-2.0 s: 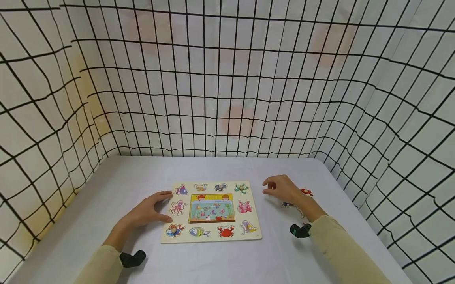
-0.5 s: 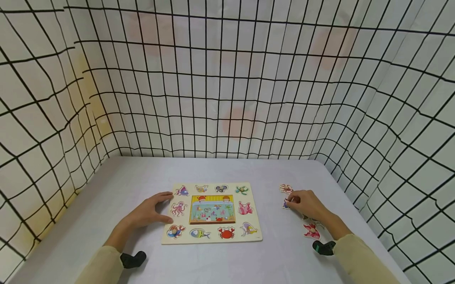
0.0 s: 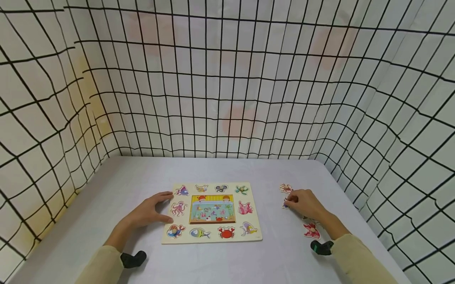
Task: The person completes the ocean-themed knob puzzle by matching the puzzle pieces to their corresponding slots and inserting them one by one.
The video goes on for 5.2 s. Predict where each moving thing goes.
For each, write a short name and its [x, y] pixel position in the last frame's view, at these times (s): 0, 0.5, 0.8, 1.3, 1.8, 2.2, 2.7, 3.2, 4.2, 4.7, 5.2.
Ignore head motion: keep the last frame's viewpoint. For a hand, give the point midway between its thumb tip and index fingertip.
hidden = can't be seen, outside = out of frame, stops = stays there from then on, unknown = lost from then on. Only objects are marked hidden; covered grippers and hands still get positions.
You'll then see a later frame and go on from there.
purple angelfish puzzle piece: [287, 204] [286, 198] [284, 195] [280, 191] [271, 188] [265, 184] [254, 182] [242, 179] [226, 178] [220, 179] [214, 181]
right hand: [288, 202] [289, 199] [286, 197] [283, 192] [274, 188] [267, 185] [257, 181] [245, 179] [229, 178] [224, 179] [217, 180]

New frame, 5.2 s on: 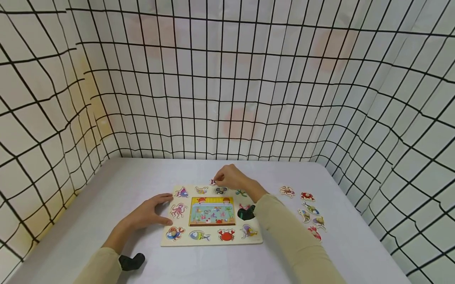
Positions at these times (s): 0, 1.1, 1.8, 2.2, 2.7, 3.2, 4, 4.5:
purple angelfish puzzle piece: [214, 182] [197, 188] [186, 191] stops
right hand: [217, 182] [201, 187] [190, 190] [185, 190] [184, 193] [185, 191] [200, 188] [211, 183]

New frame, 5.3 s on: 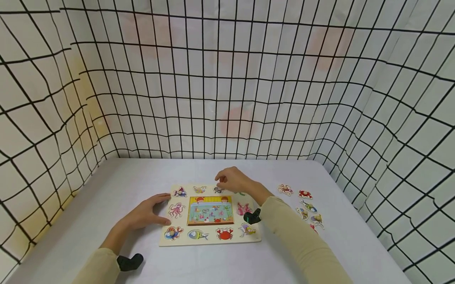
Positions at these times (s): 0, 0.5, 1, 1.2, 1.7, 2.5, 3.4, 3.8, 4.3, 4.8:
pink coral puzzle piece: [313, 228] [313, 228] [313, 228] [313, 228] [313, 228] [313, 228] [313, 228] [313, 228] [308, 231] [298, 213]
right hand: [220, 182] [228, 182] [240, 182] [245, 182] [258, 186] [277, 204] [309, 220] [312, 233] [310, 232] [301, 215]

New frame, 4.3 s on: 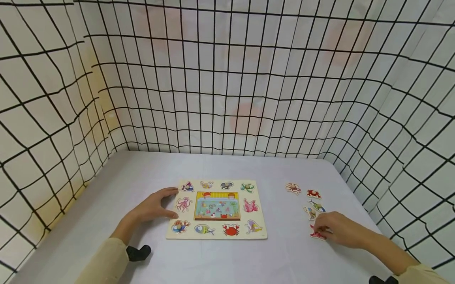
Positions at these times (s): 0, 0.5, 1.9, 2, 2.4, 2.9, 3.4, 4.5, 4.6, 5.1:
pink coral puzzle piece: [317, 233] [307, 214] [274, 190] [272, 190] [265, 192] [259, 194] [254, 198] [249, 207] stops
right hand: [318, 233] [309, 215] [273, 191] [271, 191] [264, 193] [259, 195] [254, 198] [249, 208] stops

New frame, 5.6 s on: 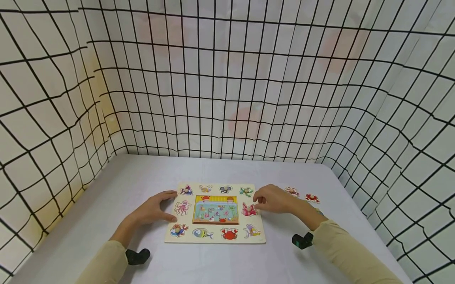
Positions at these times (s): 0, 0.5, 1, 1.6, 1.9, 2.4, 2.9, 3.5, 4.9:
yellow shrimp puzzle piece: [309, 217] [309, 217] [309, 217] [309, 217] [309, 217] [308, 216] [296, 203] [287, 195] [259, 185]
right hand: [257, 205] [271, 199] [290, 201] [312, 211] [313, 216] [311, 215] [298, 204] [289, 195] [262, 187]

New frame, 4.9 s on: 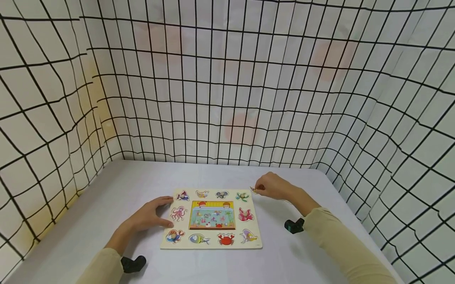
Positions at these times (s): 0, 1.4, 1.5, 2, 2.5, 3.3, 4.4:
yellow shrimp puzzle piece: [255, 189] [220, 185] [216, 185] [205, 188] [202, 190] stops
right hand: [258, 192] [223, 187] [220, 187] [209, 189] [206, 191] [203, 195] [205, 191]

